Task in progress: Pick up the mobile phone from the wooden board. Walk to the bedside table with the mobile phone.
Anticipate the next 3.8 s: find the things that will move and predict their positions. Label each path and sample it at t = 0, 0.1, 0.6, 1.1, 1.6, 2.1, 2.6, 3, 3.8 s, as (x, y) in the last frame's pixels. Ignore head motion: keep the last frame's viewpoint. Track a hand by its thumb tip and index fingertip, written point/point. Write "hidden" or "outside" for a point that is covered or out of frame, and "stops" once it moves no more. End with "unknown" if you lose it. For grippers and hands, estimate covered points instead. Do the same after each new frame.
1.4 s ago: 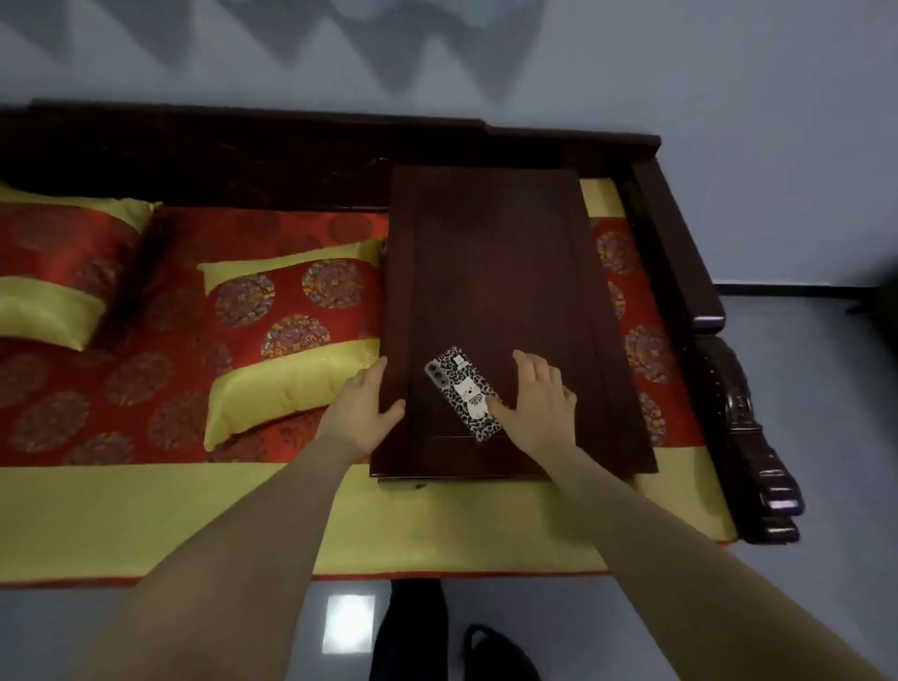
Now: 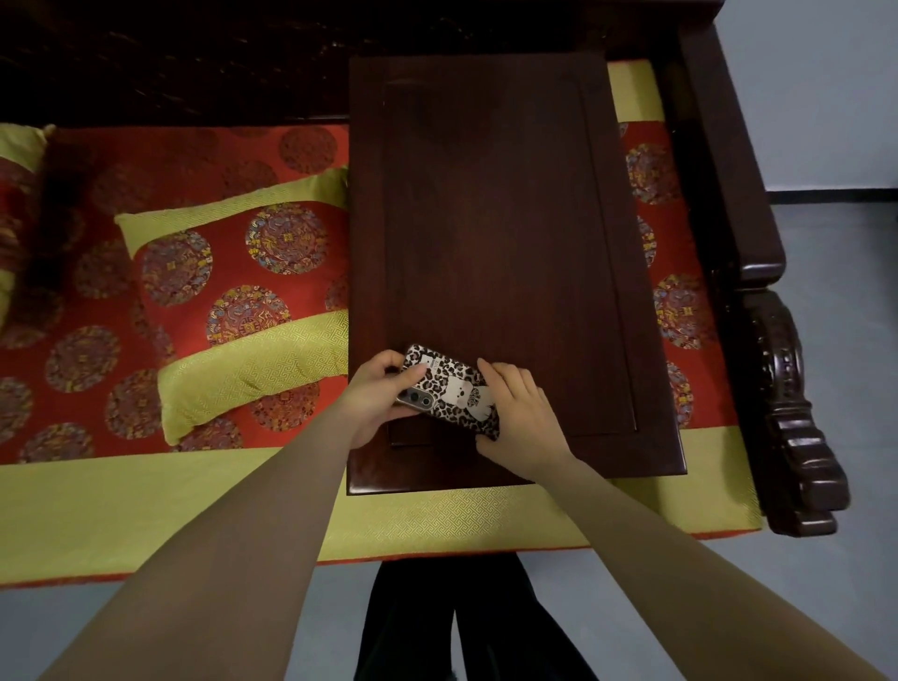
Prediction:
phone in leopard-print case: (450, 392) (448, 389) (279, 460) outside outside outside hidden outside outside
left hand: (426, 368)/(419, 373) (416, 372)/(412, 376) (231, 481)/(226, 477) outside outside outside unknown
right hand: (478, 438)/(482, 362) (471, 431)/(479, 357) (338, 483)/(286, 399) outside outside outside unknown

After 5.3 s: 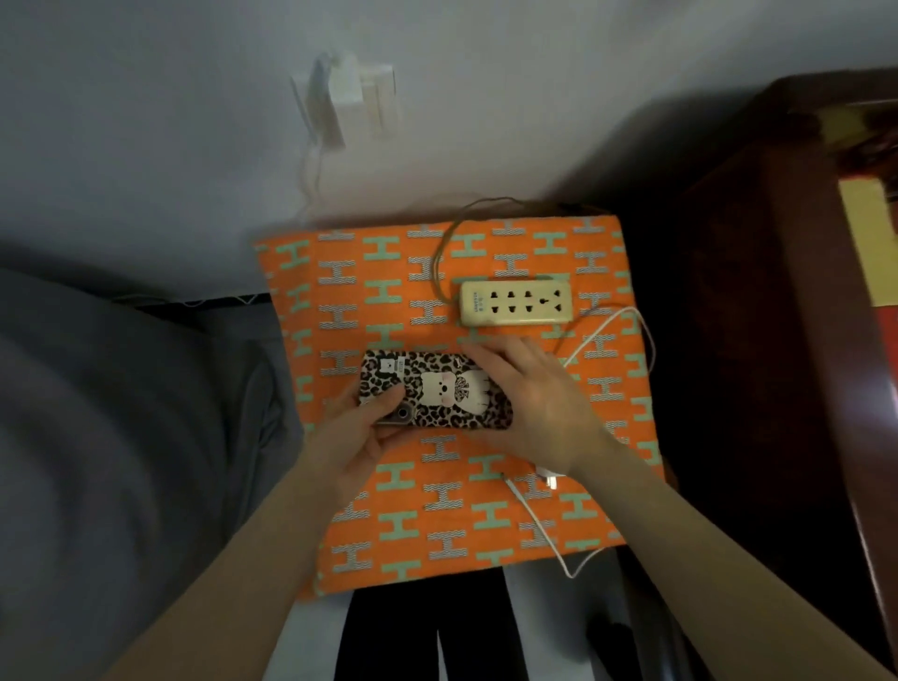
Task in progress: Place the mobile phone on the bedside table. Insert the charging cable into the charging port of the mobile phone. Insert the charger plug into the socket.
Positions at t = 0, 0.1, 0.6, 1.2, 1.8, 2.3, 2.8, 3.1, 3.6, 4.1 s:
phone in leopard-print case: (436, 390) (432, 394) (395, 410) (420, 444) (437, 460) (429, 455) (431, 436) (442, 435) stops
white charger plug: (550, 473) (550, 473) (550, 473) (550, 473) (550, 473) (550, 473) (563, 432) (594, 335) (541, 288) (522, 290)
white charging cable: (638, 315) (638, 315) (638, 315) (645, 325) (649, 327) (646, 325) (643, 320) (595, 493) (664, 287) (641, 305)
left hand: (405, 393)/(405, 373) (399, 398)/(396, 377) (356, 427)/(368, 410) (370, 452)/(390, 429) (392, 462)/(403, 433) (388, 464)/(388, 432) (403, 431)/(385, 416) (421, 413)/(389, 391) (497, 325)/(499, 275) (480, 303)/(492, 298)
right hand: (470, 437)/(467, 343) (465, 432)/(481, 344) (507, 498)/(510, 508) (551, 460)/(542, 460) (553, 462)/(554, 475) (545, 450)/(548, 454) (529, 421)/(573, 387) (596, 325)/(624, 298) (531, 284)/(562, 266) (504, 298)/(539, 267)

